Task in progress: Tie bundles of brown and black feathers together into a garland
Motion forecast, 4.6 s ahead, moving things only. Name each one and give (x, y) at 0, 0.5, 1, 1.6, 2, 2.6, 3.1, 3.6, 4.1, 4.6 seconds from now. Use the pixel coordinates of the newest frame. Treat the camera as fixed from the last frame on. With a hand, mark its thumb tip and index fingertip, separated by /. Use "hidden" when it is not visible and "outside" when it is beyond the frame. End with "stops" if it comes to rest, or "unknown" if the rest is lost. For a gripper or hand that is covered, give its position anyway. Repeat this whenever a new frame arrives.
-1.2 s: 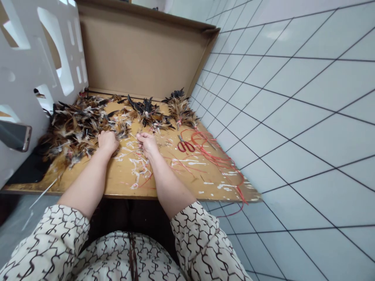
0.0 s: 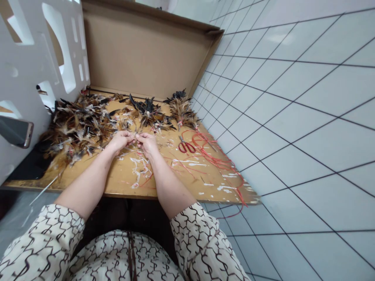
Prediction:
small bunch of brown and black feathers: (139, 131) (141, 130) (147, 127) (141, 128) (139, 129) (140, 129) (142, 128) stops
left hand: (139, 138)/(133, 140) (138, 138)/(134, 139) (122, 138)/(125, 137) (132, 133)/(127, 132) (138, 136)/(132, 133) (139, 137)/(134, 134) (139, 139)/(135, 138) (137, 139)/(134, 138) (120, 140)/(119, 140) unknown

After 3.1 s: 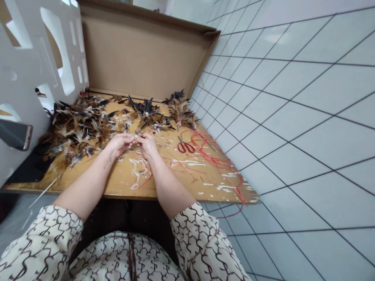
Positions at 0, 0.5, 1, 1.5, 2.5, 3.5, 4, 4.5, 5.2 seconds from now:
left hand: (138, 139)/(134, 139) (135, 140)/(132, 139) (119, 141)/(118, 141) unknown

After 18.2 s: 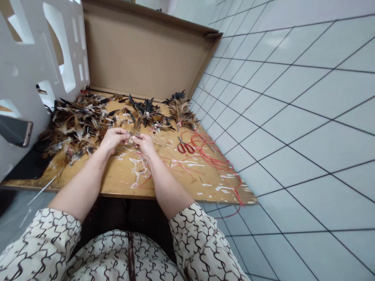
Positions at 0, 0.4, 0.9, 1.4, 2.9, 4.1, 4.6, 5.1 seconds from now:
piece of red string: (147, 179) (147, 179) (147, 179) (147, 179) (147, 179) (147, 179) (147, 179) (155, 162)
left hand: (134, 137)/(127, 135) (135, 135)/(127, 135) (135, 133)/(132, 132) (120, 138)/(124, 138) (133, 137)/(133, 137) (136, 141)/(135, 139) (137, 138)/(133, 139) (135, 137)/(133, 138)
right hand: (128, 136)/(134, 139) (128, 137)/(134, 141) (133, 136)/(136, 140) (135, 134)/(137, 138) (130, 134)/(135, 137) (131, 134)/(137, 136) (139, 132)/(141, 132) (163, 145)/(160, 145)

